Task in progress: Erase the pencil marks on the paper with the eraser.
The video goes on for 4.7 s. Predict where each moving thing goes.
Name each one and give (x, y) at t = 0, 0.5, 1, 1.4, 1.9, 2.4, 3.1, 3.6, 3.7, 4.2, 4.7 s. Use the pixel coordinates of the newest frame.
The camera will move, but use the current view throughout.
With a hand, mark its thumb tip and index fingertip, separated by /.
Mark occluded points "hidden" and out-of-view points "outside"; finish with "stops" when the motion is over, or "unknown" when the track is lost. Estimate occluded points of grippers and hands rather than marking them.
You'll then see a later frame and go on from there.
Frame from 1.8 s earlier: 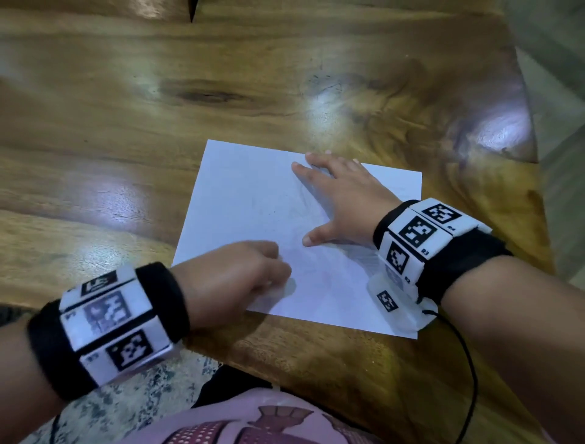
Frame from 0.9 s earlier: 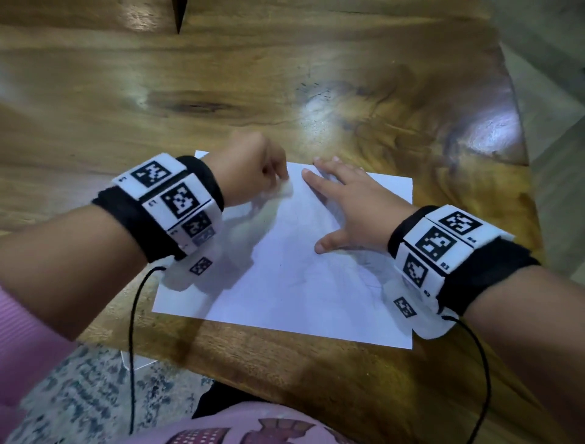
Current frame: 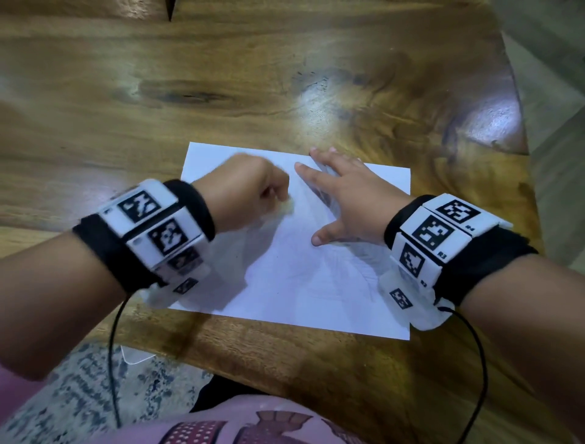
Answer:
small white eraser: (282, 207) (284, 235) (285, 198) (286, 204) (276, 198) (281, 227) (293, 209) (293, 261) (285, 289) (287, 261) (300, 243)
left hand: (278, 199)/(279, 207) (282, 227)/(283, 236) (282, 193)/(286, 193) (292, 196)/(287, 198) (272, 186)/(283, 177) (288, 219)/(277, 224) (295, 198)/(294, 198) (296, 258)/(279, 267) (283, 280)/(269, 288) (291, 260)/(281, 265) (312, 240)/(304, 240)

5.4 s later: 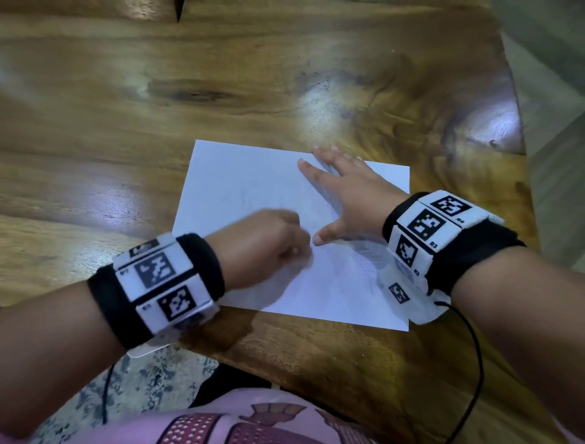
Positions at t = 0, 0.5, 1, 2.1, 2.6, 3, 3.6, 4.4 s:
small white eraser: (303, 259) (271, 232) (298, 189) (297, 212) (300, 173) (312, 202) (319, 205) (320, 190)
left hand: (312, 260)/(306, 265) (278, 229)/(279, 222) (293, 179)/(299, 180) (292, 199)/(301, 202) (295, 161)/(301, 159) (312, 193)/(314, 196) (313, 194)/(318, 200) (320, 185)/(327, 176)
right hand: (308, 241)/(299, 155) (313, 241)/(312, 156) (322, 243)/(315, 161) (322, 243)/(315, 161) (330, 247)/(325, 165) stops

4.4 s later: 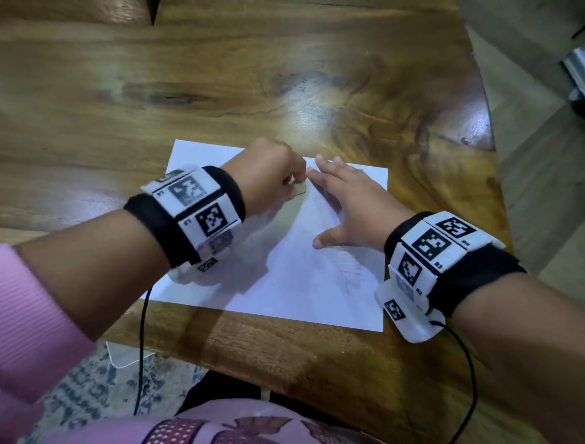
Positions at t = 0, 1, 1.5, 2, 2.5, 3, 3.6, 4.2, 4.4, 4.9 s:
small white eraser: (297, 189) (277, 235) (296, 204) (289, 229) (292, 263) (287, 278) (295, 226) (291, 293) (293, 251) (273, 251)
left hand: (296, 185)/(304, 176) (286, 227)/(273, 230) (295, 193)/(299, 190) (291, 222)/(284, 227) (296, 256)/(278, 264) (291, 271)/(280, 279) (296, 217)/(293, 221) (294, 288)/(284, 293) (299, 250)/(289, 256) (280, 248)/(267, 253)

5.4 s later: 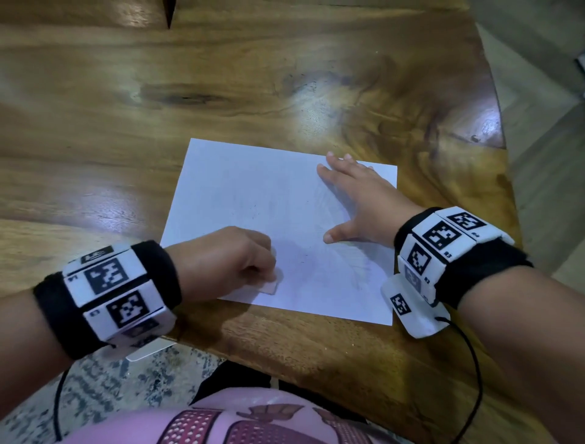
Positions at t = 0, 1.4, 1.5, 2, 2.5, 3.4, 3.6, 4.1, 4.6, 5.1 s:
small white eraser: (269, 285) (320, 182) (314, 203) (320, 175) (320, 175) (330, 165) (320, 200) (325, 184) (338, 169) (342, 178)
left hand: (274, 278)/(265, 283) (318, 176)/(321, 176) (314, 196)/(318, 197) (318, 169)/(326, 168) (313, 163)/(328, 159) (327, 158)/(336, 158) (319, 188)/(324, 191) (322, 172)/(333, 174) (334, 157)/(343, 157) (339, 168)/(345, 168)
right hand: (320, 239)/(317, 161) (334, 227)/(336, 165) (335, 228)/(337, 165) (334, 231)/(335, 162) (335, 231)/(339, 165) (335, 233)/(344, 162) (336, 232)/(344, 161) (335, 233)/(344, 161) (336, 238)/(344, 161) (337, 245)/(349, 164)

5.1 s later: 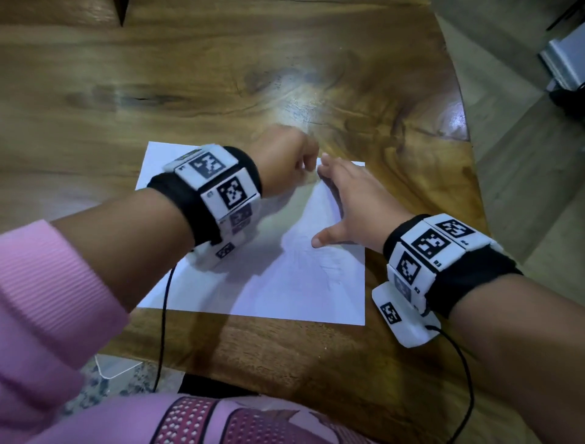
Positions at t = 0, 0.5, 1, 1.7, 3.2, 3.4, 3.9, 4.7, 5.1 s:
small white eraser: (309, 177) (297, 239) (285, 263) (285, 240) (299, 259) (290, 299) (290, 276) (294, 230) (305, 279)
left hand: (305, 167)/(311, 166) (295, 236)/(288, 243) (287, 263)/(271, 266) (284, 237)/(274, 244) (297, 254)/(299, 261) (290, 287)/(284, 289) (289, 275)/(271, 283) (300, 227)/(295, 224) (304, 266)/(295, 275)
right hand: (307, 246)/(316, 162) (308, 253)/(316, 161) (309, 252)/(316, 160) (308, 253)/(316, 161) (308, 252)/(316, 161) (308, 252)/(316, 162) (308, 252)/(316, 161) (327, 238)/(315, 161) (326, 237)/(316, 160)

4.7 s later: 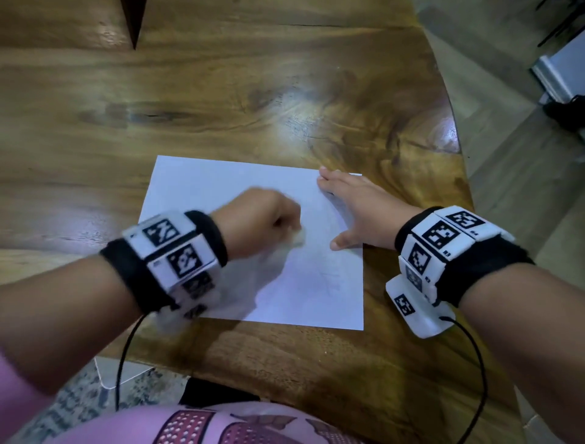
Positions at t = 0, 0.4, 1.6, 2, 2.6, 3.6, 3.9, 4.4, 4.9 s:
small white eraser: (295, 238) (305, 285) (295, 297) (276, 301) (310, 243) (301, 238) (324, 181) (314, 212) (322, 191)
left hand: (301, 235)/(296, 232) (304, 272)/(296, 281) (297, 281)/(288, 289) (277, 296)/(263, 301) (306, 234)/(311, 241) (300, 226)/(308, 228) (324, 172)/(328, 170) (311, 201)/(321, 202) (320, 181)/(327, 181)
right hand: (326, 246)/(315, 173) (326, 245)/(315, 172) (326, 244)/(316, 172) (327, 244)/(316, 172) (325, 245)/(317, 173) (330, 250)/(340, 172) stops

